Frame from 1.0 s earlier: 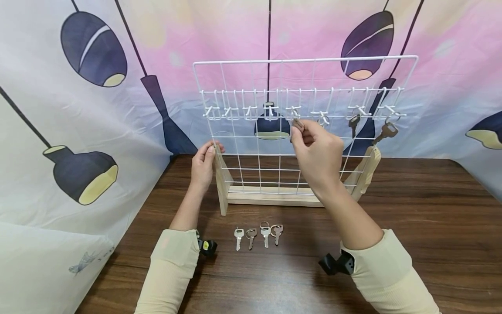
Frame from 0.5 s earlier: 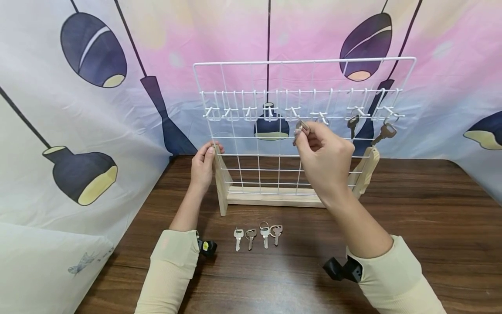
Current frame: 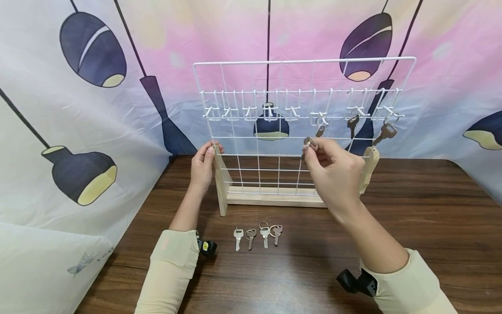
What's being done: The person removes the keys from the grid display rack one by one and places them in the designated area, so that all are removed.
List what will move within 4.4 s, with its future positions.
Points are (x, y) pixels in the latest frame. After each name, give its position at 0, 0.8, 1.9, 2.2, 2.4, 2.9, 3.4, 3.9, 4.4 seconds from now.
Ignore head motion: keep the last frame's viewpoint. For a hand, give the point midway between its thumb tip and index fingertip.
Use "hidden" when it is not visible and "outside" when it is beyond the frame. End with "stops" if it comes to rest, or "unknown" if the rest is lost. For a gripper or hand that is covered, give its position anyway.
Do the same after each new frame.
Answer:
silver key with ring: (310, 143) (310, 173) (299, 211) (294, 216) (293, 222) (290, 229) (290, 231) stops
right hand: (304, 146) (304, 175) (290, 212) (287, 218) (285, 223) (281, 231) stops

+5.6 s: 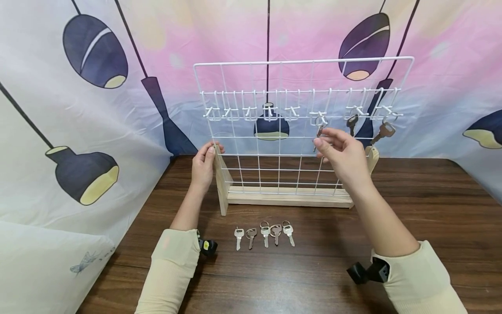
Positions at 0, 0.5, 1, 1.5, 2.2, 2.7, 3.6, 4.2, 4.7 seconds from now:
silver key with ring: (319, 135) (318, 136) (327, 137) (330, 133) (332, 150) (324, 176) (310, 210) (306, 226) (303, 233)
right hand: (311, 135) (313, 138) (322, 137) (326, 131) (329, 151) (323, 177) (307, 211) (302, 226) (299, 233)

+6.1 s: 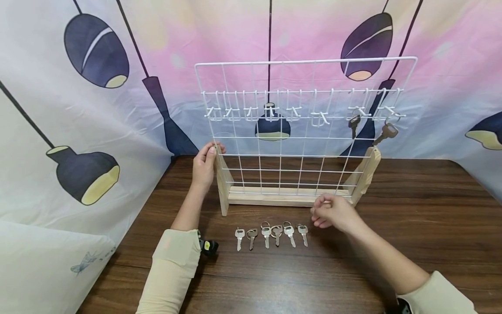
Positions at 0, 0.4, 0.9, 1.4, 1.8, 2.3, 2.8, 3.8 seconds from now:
silver key with ring: (354, 125) (354, 125) (354, 125) (355, 125) (360, 129) (371, 130) (369, 138) (337, 182)
right hand: (307, 211) (330, 171) (351, 126) (345, 125) (350, 131) (363, 129) (361, 139) (332, 184)

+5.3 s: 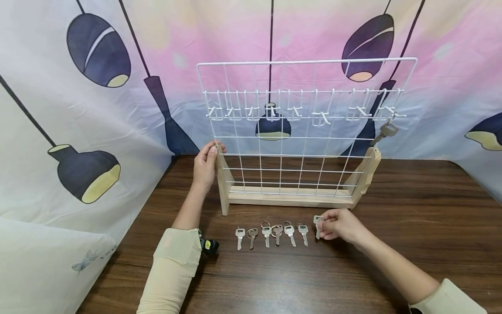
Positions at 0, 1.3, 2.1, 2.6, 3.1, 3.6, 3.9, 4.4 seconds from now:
silver key with ring: (387, 132) (387, 132) (387, 132) (387, 132) (387, 132) (384, 134) (391, 136) (412, 135)
right hand: (313, 227) (309, 232) (310, 230) (331, 212) (373, 155) (380, 132) (388, 135) (410, 134)

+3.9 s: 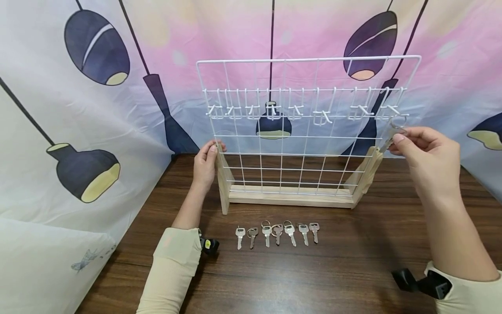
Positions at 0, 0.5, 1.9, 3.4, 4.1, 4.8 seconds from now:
silver key with ring: (394, 135) (415, 135) (348, 205) (327, 231) stops
right hand: (390, 135) (413, 134) (344, 205) (322, 232) stops

